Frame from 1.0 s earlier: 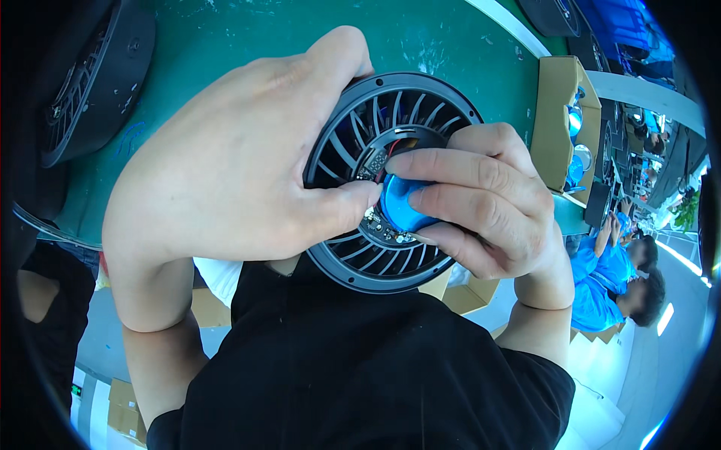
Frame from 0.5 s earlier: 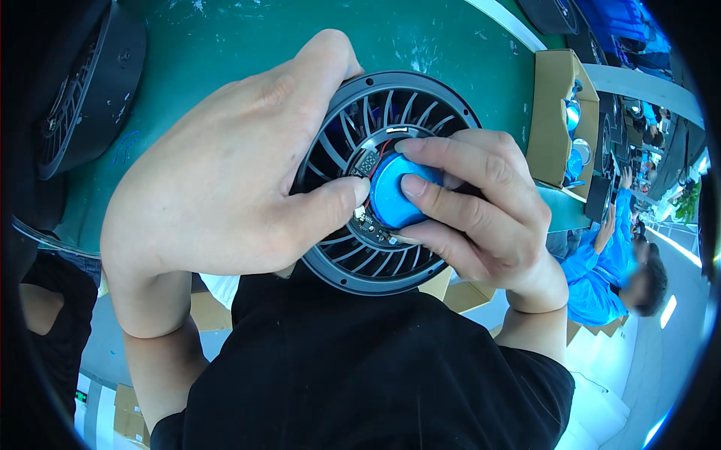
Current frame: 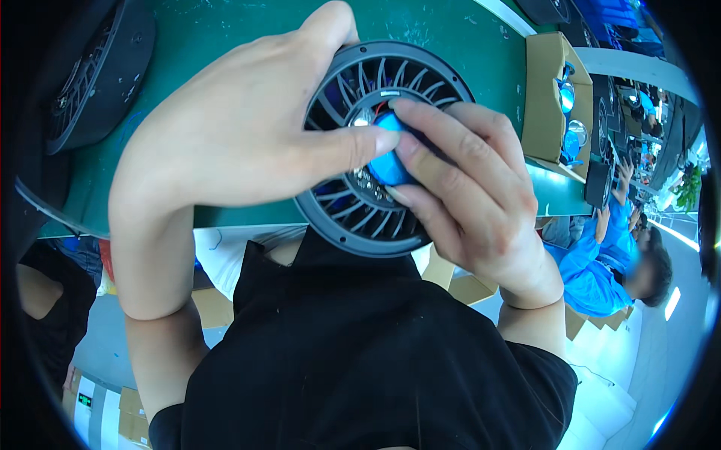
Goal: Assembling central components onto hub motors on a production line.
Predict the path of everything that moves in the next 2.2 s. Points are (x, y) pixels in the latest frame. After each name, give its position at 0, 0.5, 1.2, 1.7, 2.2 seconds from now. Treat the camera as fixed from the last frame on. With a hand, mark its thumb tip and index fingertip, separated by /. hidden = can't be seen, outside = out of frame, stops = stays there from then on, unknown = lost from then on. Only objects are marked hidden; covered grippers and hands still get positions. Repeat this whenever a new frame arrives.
blue protective film: (394, 150) (392, 146) (396, 143) (390, 126) outside
left hand: (373, 148)/(357, 64) (389, 139)/(418, 79) (380, 130)/(410, 105) (365, 131)/(390, 90) outside
right hand: (406, 189)/(400, 137) (417, 194)/(400, 159) (436, 209)/(414, 179) (418, 128)/(430, 107) (389, 200)/(407, 163)

